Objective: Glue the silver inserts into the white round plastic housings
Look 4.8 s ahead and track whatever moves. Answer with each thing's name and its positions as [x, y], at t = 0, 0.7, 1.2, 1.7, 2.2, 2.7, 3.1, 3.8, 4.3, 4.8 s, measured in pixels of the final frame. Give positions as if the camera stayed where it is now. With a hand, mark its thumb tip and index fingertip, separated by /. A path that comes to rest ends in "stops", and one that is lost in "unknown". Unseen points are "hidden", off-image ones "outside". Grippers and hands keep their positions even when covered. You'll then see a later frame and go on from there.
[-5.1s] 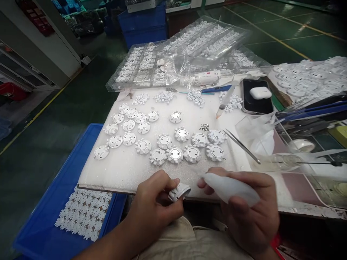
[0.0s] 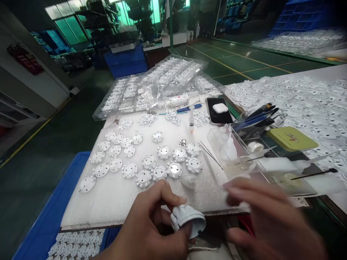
white round plastic housing: [188, 220] [219, 194] [213, 193] [189, 196] [184, 195] [183, 219] [169, 210] [159, 201] stops
translucent glue squeeze bottle: [189, 181] [189, 181] [189, 181] [189, 181] [189, 181] [189, 181] [194, 182] [200, 192] [207, 204] [217, 204]
left hand: [197, 230]/[178, 209] [183, 123]/[181, 120] [189, 122]/[186, 123] [189, 196]/[192, 194] [182, 195]/[179, 198] [178, 223]/[185, 217] [163, 216]/[170, 210] [161, 195]/[153, 196] stops
right hand: [227, 209]/[227, 184] [226, 194]/[223, 189] [224, 198]/[223, 193] [200, 202]/[193, 195] [192, 203]/[186, 198] [193, 217]/[190, 202] [193, 187]/[197, 176] unknown

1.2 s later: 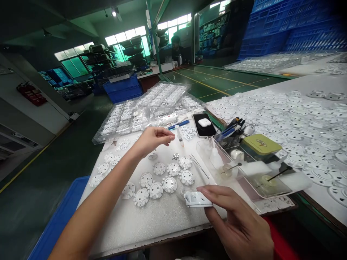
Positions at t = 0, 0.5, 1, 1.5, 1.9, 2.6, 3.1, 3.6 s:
white round plastic housing: [197, 199] [176, 203] [173, 204] [176, 230] [164, 224] [154, 216] stops
translucent glue squeeze bottle: [184, 193] [184, 193] [184, 193] [184, 193] [188, 195] [192, 203] [196, 212] [204, 210]
left hand: [175, 138]/[174, 139] [175, 203]/[178, 201] [171, 204]/[168, 207] [173, 235]/[178, 228] [159, 232]/[164, 223] [156, 209]/[149, 212] stops
right hand: [208, 203]/[203, 197] [187, 209]/[178, 202] [182, 212]/[174, 206] [186, 228]/[180, 212] [187, 198]/[188, 187] unknown

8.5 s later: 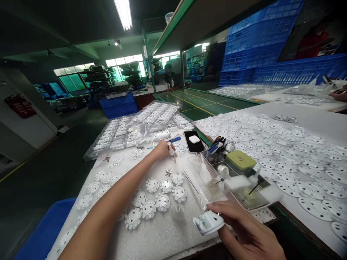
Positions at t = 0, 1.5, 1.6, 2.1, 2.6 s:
white round plastic housing: [208, 222] [155, 230] [148, 231] [148, 242] [153, 240]
translucent glue squeeze bottle: [178, 213] [178, 213] [178, 213] [183, 218] [191, 225]
right hand: [218, 216]/[209, 211] [171, 237]/[166, 224] [182, 230]/[182, 214] unknown

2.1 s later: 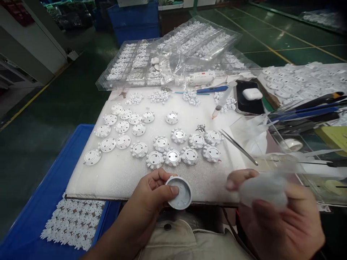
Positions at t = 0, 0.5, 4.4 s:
white round plastic housing: [178, 193] [185, 193] [202, 208]
translucent glue squeeze bottle: [227, 184] [259, 207] [209, 168]
left hand: [182, 187]/[175, 182] [189, 189]/[182, 187] [200, 222]/[193, 211]

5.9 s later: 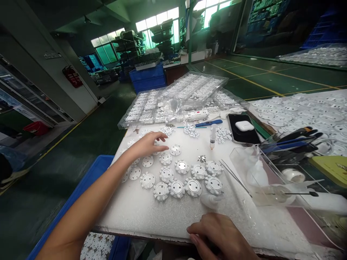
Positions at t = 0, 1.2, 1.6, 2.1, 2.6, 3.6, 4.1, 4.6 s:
white round plastic housing: [176, 150] [182, 219] [183, 217] [188, 217] [189, 223] [177, 219] [178, 230] [182, 229]
translucent glue squeeze bottle: [211, 201] [211, 201] [211, 201] [211, 201] [211, 201] [211, 201] [225, 220] [238, 239]
left hand: [171, 147]/[169, 140] [156, 141]/[154, 140] [159, 141]/[156, 141] [179, 202]/[172, 190] [185, 218]/[176, 220] [175, 225]/[170, 226] [178, 222]/[167, 216] [181, 220]/[174, 220]
right hand: [198, 235]/[190, 236] [186, 220]/[181, 212] [188, 220]/[186, 212] [189, 218]/[189, 210] [187, 223]/[186, 220] [222, 224]/[232, 214] [219, 226]/[225, 210] [232, 230]/[239, 224]

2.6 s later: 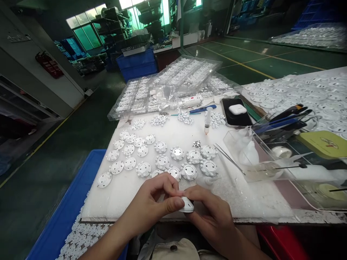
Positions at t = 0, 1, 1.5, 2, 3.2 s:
white round plastic housing: [186, 204] [174, 202] [176, 212] [179, 210] [178, 208]
translucent glue squeeze bottle: [207, 182] [207, 182] [220, 198] [234, 214] [245, 205]
left hand: [183, 201]/[173, 203] [173, 207]/[168, 209] [176, 205]/[165, 201] [179, 202]/[172, 204] [177, 201]/[170, 201]
right hand: [185, 205]/[184, 203] [217, 202]/[228, 192] [215, 204]/[221, 189] [228, 207]/[235, 200] [231, 200]/[242, 196]

